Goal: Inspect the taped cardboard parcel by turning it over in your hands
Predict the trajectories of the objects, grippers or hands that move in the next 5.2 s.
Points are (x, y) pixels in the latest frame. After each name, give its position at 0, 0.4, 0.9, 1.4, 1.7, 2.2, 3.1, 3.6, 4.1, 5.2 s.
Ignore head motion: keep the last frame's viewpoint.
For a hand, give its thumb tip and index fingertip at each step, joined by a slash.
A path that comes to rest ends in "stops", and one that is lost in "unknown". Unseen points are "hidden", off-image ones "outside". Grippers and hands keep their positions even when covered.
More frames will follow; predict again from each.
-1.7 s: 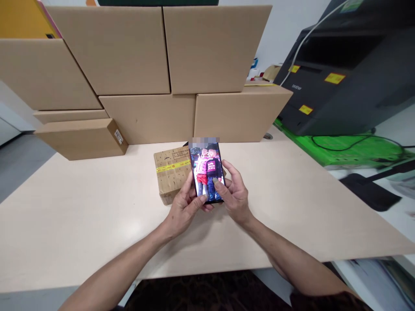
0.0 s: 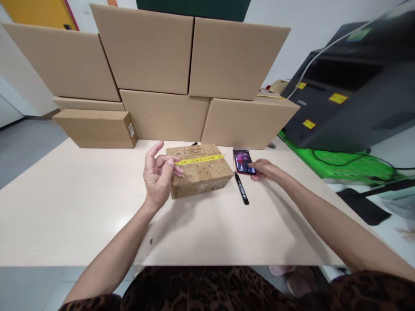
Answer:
cardboard parcel with yellow tape: (199, 169) (199, 169) (195, 166) (200, 159) (208, 157) (212, 164) (216, 174) (213, 173) (220, 164) (225, 166)
left hand: (173, 158)/(163, 144) (171, 155)/(161, 143) (176, 156)/(165, 148) (180, 160)/(161, 139) (176, 163)/(171, 140) (179, 167)/(178, 150) (186, 166)/(176, 142) (222, 201)/(241, 176) (188, 179)/(175, 139) (201, 190)/(187, 145)
right hand: (245, 163)/(246, 166) (244, 160)/(249, 162) (219, 161)/(214, 153) unknown

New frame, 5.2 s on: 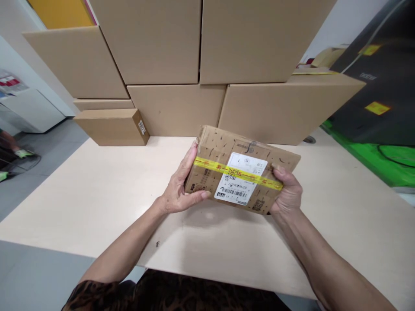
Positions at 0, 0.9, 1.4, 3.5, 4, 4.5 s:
cardboard parcel with yellow tape: (239, 171) (218, 159) (218, 165) (231, 180) (241, 168) (224, 164)
left hand: (209, 196)/(193, 146) (187, 161)/(178, 140) (183, 155)/(181, 144) (195, 167)/(185, 154) (190, 174)/(189, 143) (185, 178)/(169, 138)
right hand: (268, 166)/(266, 155) (248, 176)/(241, 155) (235, 188)/(260, 152) (278, 163)/(265, 147) (279, 165)/(265, 163) unknown

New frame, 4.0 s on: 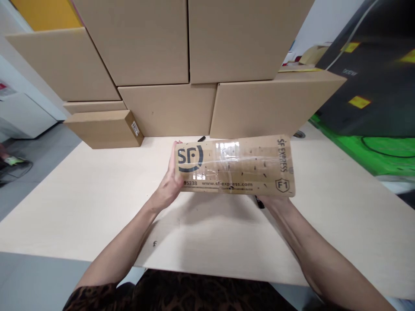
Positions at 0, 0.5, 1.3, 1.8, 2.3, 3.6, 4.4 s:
cardboard parcel with yellow tape: (233, 165) (216, 162) (228, 157) (217, 160) (204, 165) (211, 151) (209, 154)
left hand: (183, 172)/(182, 142) (178, 177)/(161, 138) (200, 190)/(186, 147) (175, 178)/(185, 142) (166, 154)/(172, 142) (182, 164)/(180, 157) (171, 153)/(167, 142)

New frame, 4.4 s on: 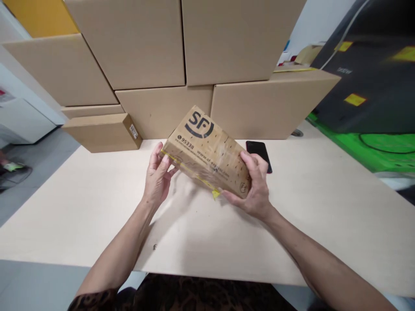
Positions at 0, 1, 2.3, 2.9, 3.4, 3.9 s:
cardboard parcel with yellow tape: (207, 155) (204, 156) (209, 171) (201, 176) (197, 185) (208, 175)
left hand: (169, 155)/(165, 144) (171, 162)/(178, 152) (167, 153)/(169, 144) (227, 227)/(228, 180) (224, 238)/(221, 167) (168, 160)/(171, 141)
right hand: (220, 189)/(242, 151) (250, 187)/(253, 155) (217, 201)/(253, 162) (213, 210)/(247, 175) (216, 211)/(240, 181) (216, 208)/(247, 163)

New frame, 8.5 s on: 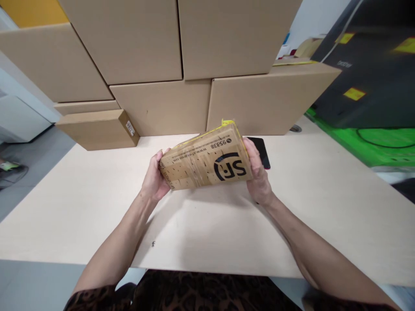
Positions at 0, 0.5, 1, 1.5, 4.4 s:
cardboard parcel with yellow tape: (207, 158) (216, 170) (210, 166) (199, 161) (210, 160)
left hand: (164, 148)/(171, 152) (178, 166)/(180, 143) (176, 157)/(170, 149) (178, 160)/(175, 145) unknown

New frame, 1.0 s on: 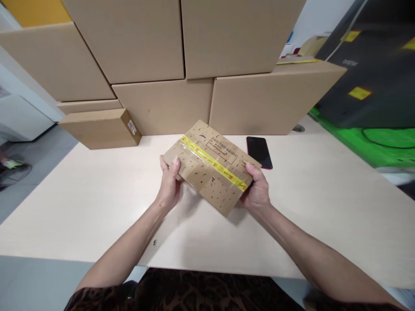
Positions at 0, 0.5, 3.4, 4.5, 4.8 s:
cardboard parcel with yellow tape: (211, 166) (201, 160) (212, 159) (224, 148) (222, 148)
right hand: (244, 163)/(240, 158) (227, 173)/(221, 160) (250, 149)/(232, 152) (239, 173)/(242, 142) (235, 174)/(234, 150)

